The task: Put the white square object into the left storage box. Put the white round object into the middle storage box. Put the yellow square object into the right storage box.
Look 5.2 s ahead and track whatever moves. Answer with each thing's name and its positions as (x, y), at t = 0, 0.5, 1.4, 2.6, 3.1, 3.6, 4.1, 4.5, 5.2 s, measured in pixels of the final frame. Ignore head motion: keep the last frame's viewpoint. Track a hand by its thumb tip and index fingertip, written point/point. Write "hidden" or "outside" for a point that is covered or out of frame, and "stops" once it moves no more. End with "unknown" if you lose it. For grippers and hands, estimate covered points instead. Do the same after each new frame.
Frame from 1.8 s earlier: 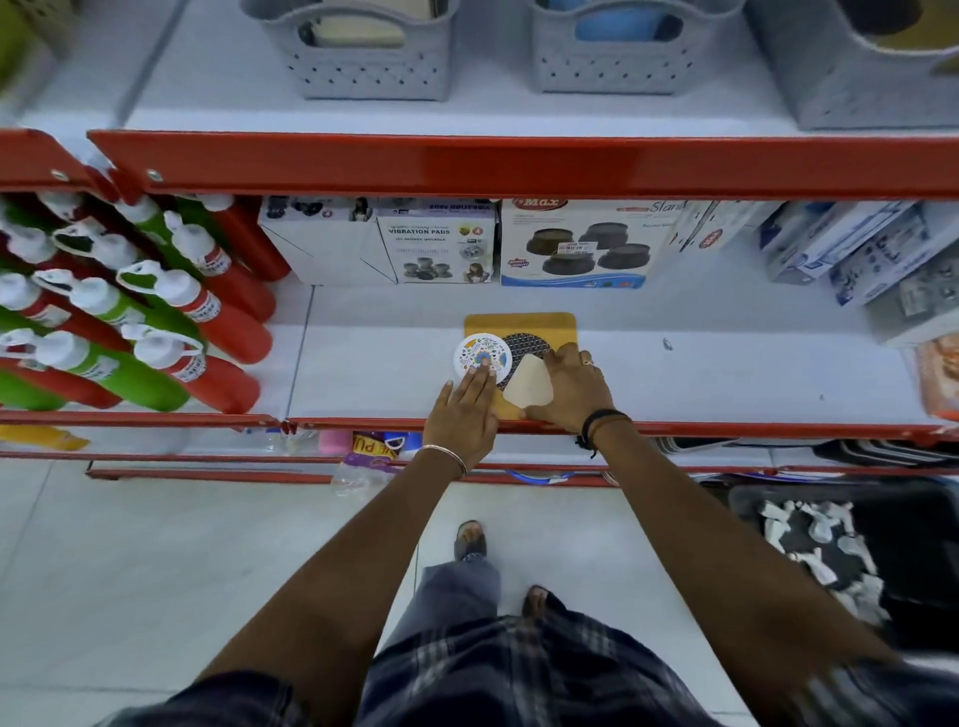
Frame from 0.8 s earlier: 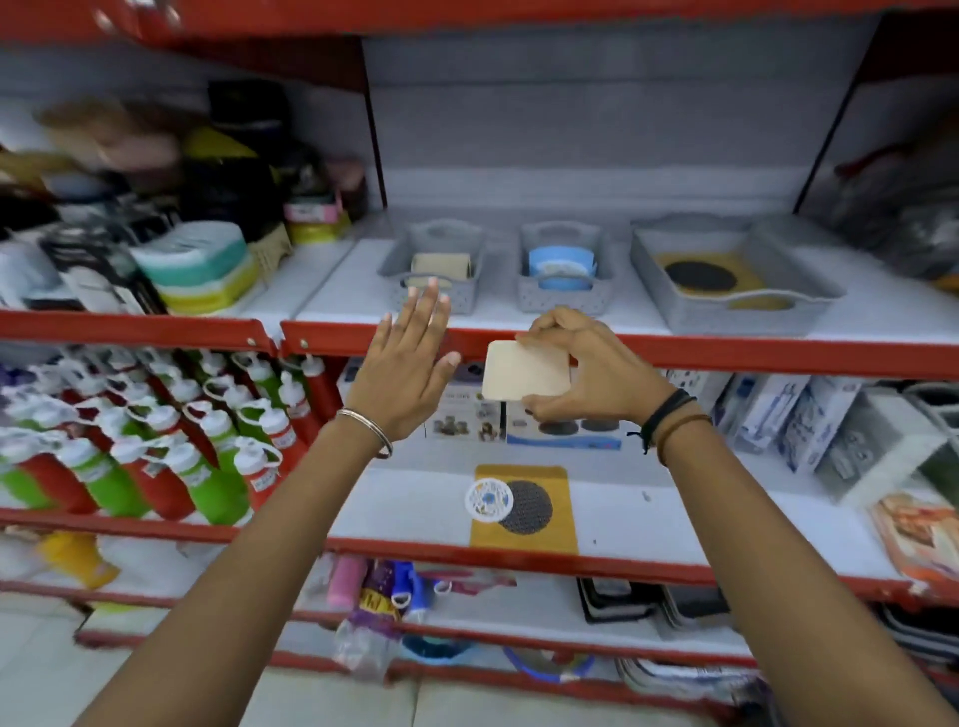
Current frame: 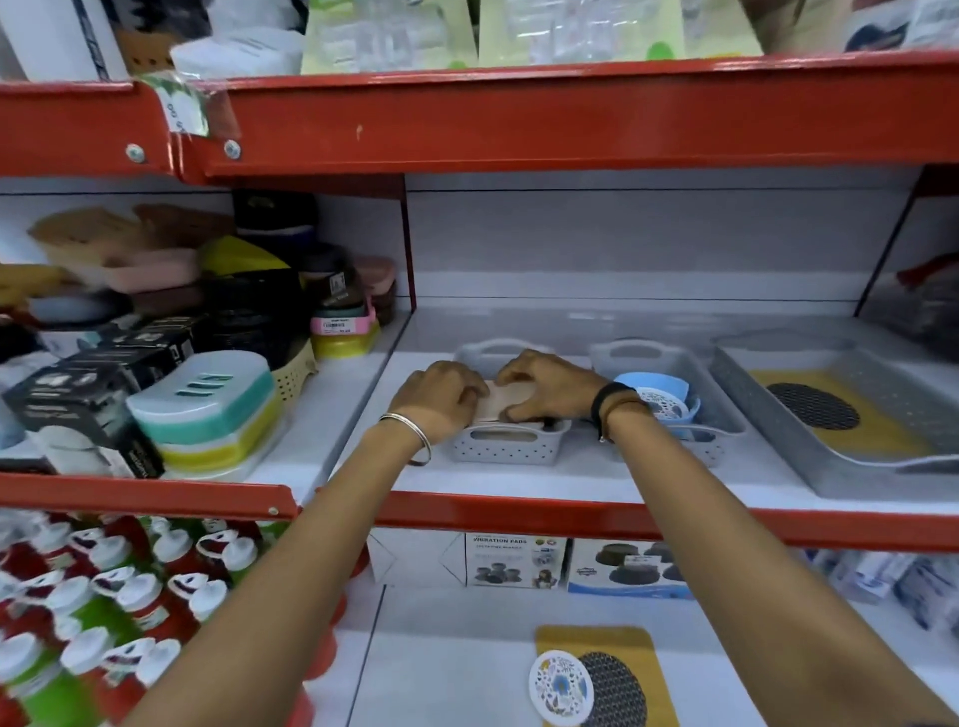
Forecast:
white round perforated strainer: (560, 688) (560, 688) (558, 683) (713, 540) (665, 385) (660, 406) (654, 400) stops
yellow square mat with dark mesh center: (607, 694) (607, 694) (607, 694) (607, 694) (607, 694) (607, 694) (607, 694) (610, 702) (625, 682)
left hand: (468, 389)/(483, 394) (477, 379)/(487, 377) (535, 714)/(518, 653) (670, 573)/(654, 489) (639, 391)/(646, 368) (653, 390)/(645, 400) (626, 615)/(633, 594) outside/(547, 715) outside/(557, 720)
right hand: (500, 415)/(497, 384) (543, 376)/(519, 363) (548, 713)/(557, 654) (750, 617)/(722, 528) (660, 411)/(658, 377) (673, 386)/(665, 380) (701, 597)/(686, 579) outside/(680, 724) (700, 726)/(702, 698)

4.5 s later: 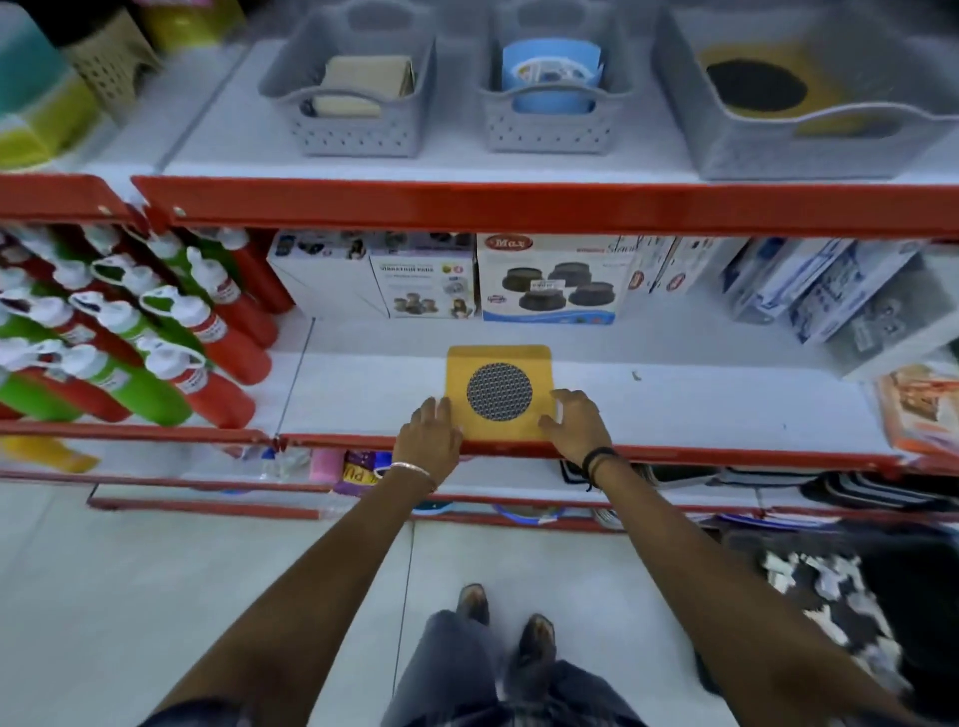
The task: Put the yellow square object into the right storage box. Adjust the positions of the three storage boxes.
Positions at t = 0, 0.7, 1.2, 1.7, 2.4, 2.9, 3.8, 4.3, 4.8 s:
yellow square mat with dark mesh center: (499, 393) (498, 369) (574, 114) (800, 25) (740, 93) (745, 85) (767, 83) stops
left hand: (454, 429)/(443, 401) (452, 418)/(433, 395) (488, 183)/(466, 150) (738, 38)/(748, 23) (739, 127)/(743, 104) (771, 53)/(766, 48) (521, 42)/(532, 41) (467, 4)/(497, 17) (347, 114)/(354, 60)
right hand: (543, 419)/(553, 405) (550, 395)/(560, 379) (704, 156)/(714, 124) (940, 3)/(936, 38) (806, 111)/(785, 83) (801, 71)/(792, 61) outside/(586, 7) outside/(578, 16) (381, 104)/(388, 57)

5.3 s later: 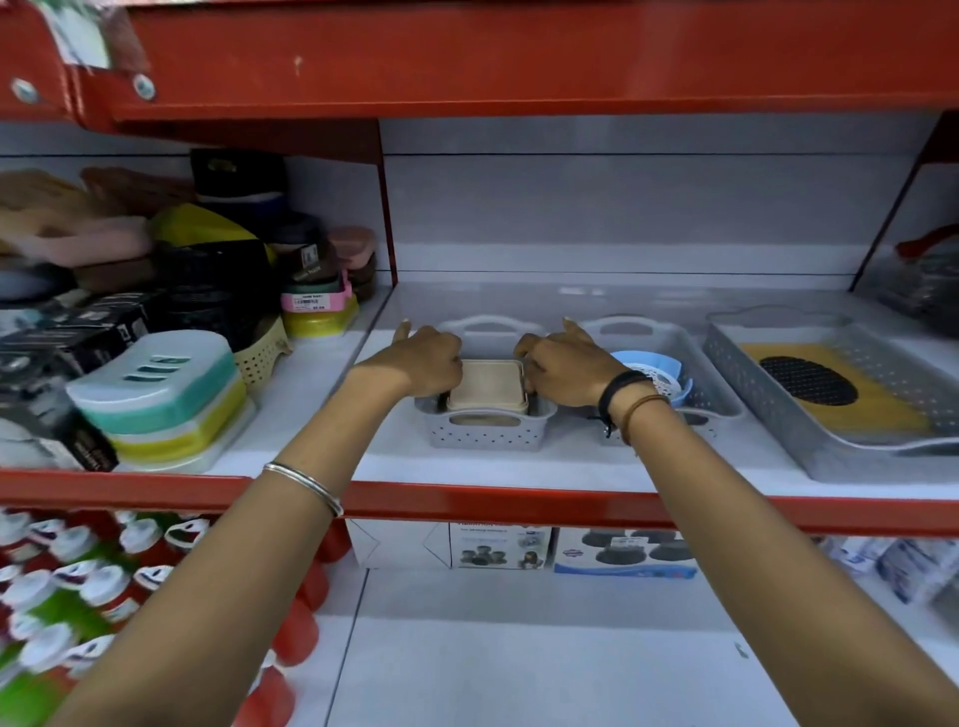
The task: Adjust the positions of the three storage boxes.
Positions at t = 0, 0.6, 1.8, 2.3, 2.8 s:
off-white square pad: (487, 384) (497, 384) (489, 425) stops
white round perforated strainer: (656, 381) hidden hidden (646, 410) hidden
yellow square mat with dark mesh center: (809, 381) (809, 381) (835, 383) (799, 387) (803, 386)
small grey perforated basket: (487, 390) (489, 389) (486, 418) stops
small grey basket with blue items: (653, 382) (652, 386) (686, 424) (674, 420) (694, 427)
large grey perforated tray basket: (839, 397) (839, 397) (858, 398) (858, 401) (868, 402)
left hand: (451, 359)/(448, 370) (475, 361)/(484, 366) (740, 451)/(722, 443) (770, 473)/(730, 468) (799, 480)/(754, 481)
right hand: (536, 360)/(522, 361) (596, 349)/(586, 341) (819, 395)/(807, 398) (913, 465)/outside (940, 474)/(938, 494)

